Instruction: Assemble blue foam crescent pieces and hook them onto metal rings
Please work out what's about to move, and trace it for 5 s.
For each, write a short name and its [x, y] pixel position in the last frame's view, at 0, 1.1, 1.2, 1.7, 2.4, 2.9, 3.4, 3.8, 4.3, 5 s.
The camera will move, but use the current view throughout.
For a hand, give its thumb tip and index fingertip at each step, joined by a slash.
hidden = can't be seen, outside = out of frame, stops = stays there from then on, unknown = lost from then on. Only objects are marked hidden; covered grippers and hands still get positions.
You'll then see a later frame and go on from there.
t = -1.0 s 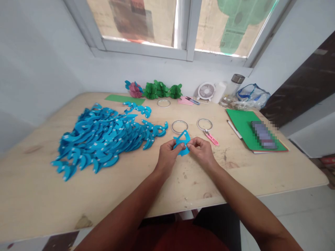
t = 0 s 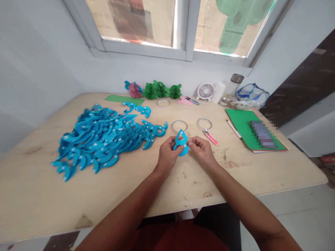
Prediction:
blue foam crescent piece: [181, 139] [187, 140] [186, 140] [191, 148] [192, 149] [183, 138] hidden hidden hidden hidden
pink thread snips: [210, 137] [210, 137] [210, 137] [210, 137] [210, 137] [210, 137] [207, 135] [208, 134] [195, 135] [192, 142]
small blue strip with white tape: hidden [177, 139] [177, 139] [177, 139] [177, 139] hidden hidden hidden [185, 134] [183, 139]
left hand: [185, 146]/[182, 138] [187, 144]/[186, 146] [186, 144]/[185, 147] [191, 151]/[190, 152] [195, 159]/[193, 154] [182, 144]/[181, 139] [164, 145]/[165, 141] [179, 146]/[178, 143] [188, 138]/[189, 134] [187, 142]/[189, 139]
right hand: [189, 144]/[188, 146] [188, 145]/[191, 148] [187, 145]/[190, 149] [190, 141]/[190, 144] [194, 138]/[191, 142] [203, 134]/[198, 136] [213, 135]/[213, 133] [209, 137]/[210, 137] [199, 137]/[198, 140] [194, 143]/[193, 145]

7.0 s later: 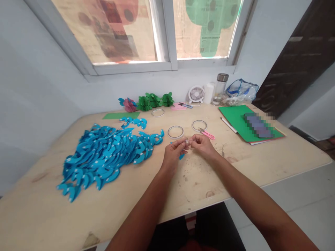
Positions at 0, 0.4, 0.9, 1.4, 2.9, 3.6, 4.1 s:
blue foam crescent piece: [182, 156] [182, 156] [182, 156] [182, 156] [186, 149] [181, 148] [181, 147]
left hand: [187, 144]/[188, 140] [184, 143]/[184, 141] [172, 148]/[173, 136] unknown
right hand: [188, 143]/[190, 145] [190, 139]/[192, 142] [190, 143]/[188, 142] [189, 146]/[187, 144] [187, 143]/[188, 135] [185, 146]/[186, 135] [186, 142]/[186, 141]

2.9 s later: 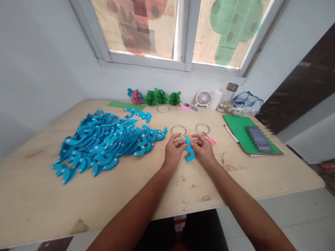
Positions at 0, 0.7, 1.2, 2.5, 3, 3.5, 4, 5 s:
blue foam crescent piece: [189, 150] [184, 149] [183, 148] [185, 148] [185, 147] [185, 147] [186, 146] [185, 149]
right hand: [191, 145]/[192, 137] [187, 147]/[190, 137] [190, 144]/[189, 142] [189, 146]/[187, 145] stops

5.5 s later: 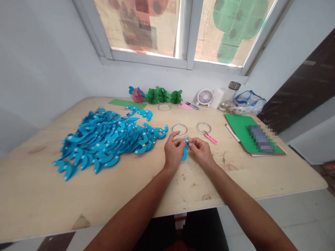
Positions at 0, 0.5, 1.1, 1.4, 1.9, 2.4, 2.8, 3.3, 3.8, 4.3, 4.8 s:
blue foam crescent piece: [185, 150] [186, 150] [186, 149] [186, 144] [185, 143] [188, 145] [189, 149] [188, 151] [190, 153] stops
left hand: [185, 142]/[180, 133] [185, 143]/[181, 132] [184, 142]/[182, 132] [183, 142]/[184, 134] [182, 141]/[182, 134] [186, 142]/[185, 134] [187, 143]/[187, 134] [193, 146]/[189, 134] [194, 149]/[194, 137] [195, 151]/[195, 137] [194, 150]/[192, 135]
right hand: [190, 145]/[187, 143] [189, 145]/[187, 143] [189, 145]/[186, 144] [188, 145]/[185, 143] [190, 144]/[186, 143] [190, 142]/[191, 144] [191, 142]/[192, 145] [195, 139]/[194, 141] [195, 139]/[194, 139] [195, 139]/[196, 141] [196, 139]/[198, 141]

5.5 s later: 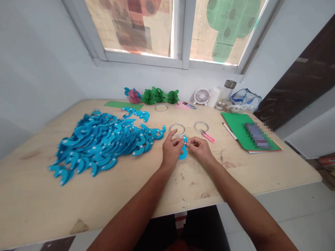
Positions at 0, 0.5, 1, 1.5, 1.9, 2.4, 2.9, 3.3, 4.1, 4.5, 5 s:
blue foam crescent piece: [184, 149] [188, 143] [186, 140] [187, 140] [187, 141] [186, 140] stops
left hand: [185, 142]/[177, 130] [189, 144]/[189, 145] [186, 142]/[188, 142] [185, 143]/[188, 145] [185, 143]/[188, 145] [185, 143]/[187, 144] [189, 144]/[187, 142] [189, 144]/[187, 141] [188, 142]/[188, 141] [190, 144]/[186, 141] [187, 144]/[183, 138]
right hand: [187, 144]/[188, 146] [191, 139]/[192, 142] [188, 144]/[188, 145] stops

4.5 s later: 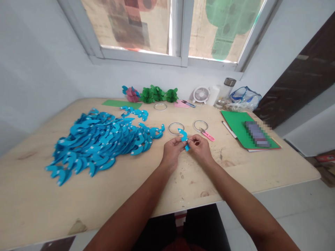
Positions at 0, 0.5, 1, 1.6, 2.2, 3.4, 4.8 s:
blue foam crescent piece: [184, 138] [183, 138] [182, 138] [183, 138] [184, 138] [180, 129] [176, 129]
pink thread snips: [207, 135] [207, 135] [207, 135] [207, 135] [207, 135] [200, 132] [215, 128]
left hand: [189, 143]/[186, 140] [186, 143]/[182, 137] [184, 143]/[182, 137] [184, 143]/[182, 137] [185, 143]/[184, 138] [181, 140]/[182, 138] [178, 139]/[178, 138]
right hand: [189, 142]/[188, 144] [188, 143]/[188, 144] [188, 142]/[187, 144] [189, 142]/[188, 145] [188, 142]/[187, 143] [202, 133]/[200, 133] [213, 129]/[212, 128]

